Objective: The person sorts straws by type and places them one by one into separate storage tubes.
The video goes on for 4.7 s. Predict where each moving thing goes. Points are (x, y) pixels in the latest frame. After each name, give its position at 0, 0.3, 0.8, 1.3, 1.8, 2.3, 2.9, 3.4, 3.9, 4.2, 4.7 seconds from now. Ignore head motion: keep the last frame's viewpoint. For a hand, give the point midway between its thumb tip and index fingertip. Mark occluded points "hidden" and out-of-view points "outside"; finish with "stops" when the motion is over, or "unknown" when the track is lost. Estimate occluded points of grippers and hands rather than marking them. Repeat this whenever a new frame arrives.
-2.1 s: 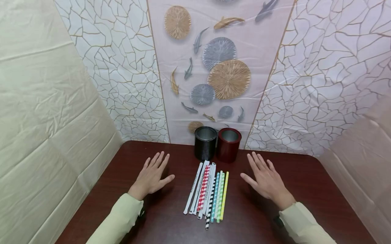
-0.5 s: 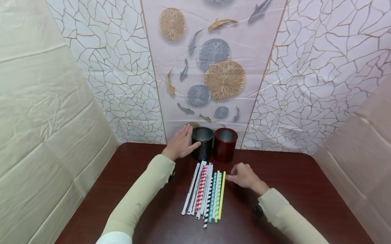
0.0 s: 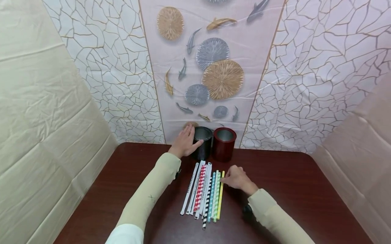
yellow straw: (221, 195) (221, 194) (225, 194) (226, 187) (225, 169) (225, 143) (217, 115) (208, 118) (204, 136) stops
right hand: (228, 181) (227, 181) (227, 180) (228, 172) (226, 154) (227, 128) (224, 105) (215, 112) (215, 118) (221, 124) (228, 139)

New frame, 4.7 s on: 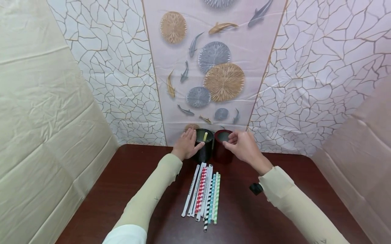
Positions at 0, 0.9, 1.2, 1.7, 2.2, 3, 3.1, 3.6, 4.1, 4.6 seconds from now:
green and white striped straw: (218, 199) (218, 199) (218, 199) (220, 198) (224, 195) (228, 177) (228, 173) (228, 148) (225, 125) (219, 111)
right hand: (229, 141) (226, 178) (225, 184) (225, 187) (225, 183) (231, 166) (231, 162) (231, 137) (230, 117) (225, 106)

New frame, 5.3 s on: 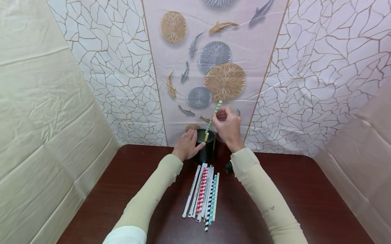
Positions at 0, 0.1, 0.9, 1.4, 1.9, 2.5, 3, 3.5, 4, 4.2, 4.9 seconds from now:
green and white striped straw: (213, 117) (212, 118) (209, 139) stops
white straw with faint pattern: (216, 197) (216, 197) (216, 197) (216, 197) (216, 197) (216, 197) (216, 197) (222, 195) (225, 191) (225, 186) (227, 159)
right hand: (219, 113) (217, 114) (226, 125) (228, 144) (229, 166) (225, 184) (224, 187) (224, 184) (225, 179) (226, 176) (229, 149)

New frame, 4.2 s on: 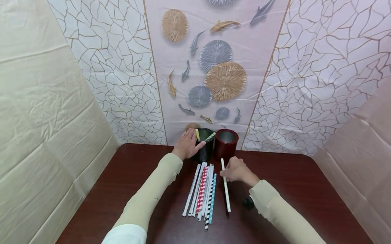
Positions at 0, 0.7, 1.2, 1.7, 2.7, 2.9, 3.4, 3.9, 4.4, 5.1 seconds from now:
white straw with faint pattern: (225, 185) (228, 158) (224, 137) (216, 121) (209, 119) (208, 136) (208, 136) (208, 136) (208, 136) hidden
right hand: (227, 174) (230, 148) (228, 128) (221, 113) (213, 115) (211, 118) (218, 121) (224, 136) (226, 157) (222, 180)

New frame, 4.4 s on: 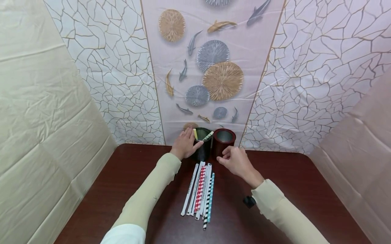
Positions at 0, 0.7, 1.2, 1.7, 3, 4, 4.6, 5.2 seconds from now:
blue patterned straw: (211, 198) (211, 198) (211, 198) (213, 196) (218, 193) (221, 172) (219, 147) (216, 120)
right hand: (223, 156) (219, 179) (218, 185) (218, 184) (219, 181) (223, 159) (221, 134) (220, 109)

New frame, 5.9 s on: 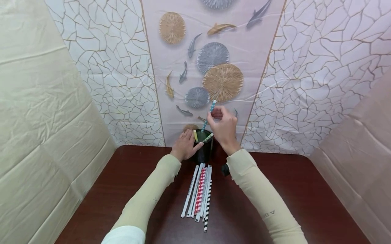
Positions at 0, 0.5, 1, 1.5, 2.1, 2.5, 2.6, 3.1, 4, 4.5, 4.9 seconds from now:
blue patterned straw: (208, 117) (205, 138) stops
black and white striped straw: (208, 205) (208, 205) (208, 205) (208, 205) (208, 205) (208, 205) (208, 205) (209, 206) (216, 203) (217, 199) (218, 186)
right hand: (214, 111) (213, 117) (221, 122) (223, 138) (221, 165) (219, 179) (218, 183) (216, 191) (217, 189) (219, 185) (219, 173)

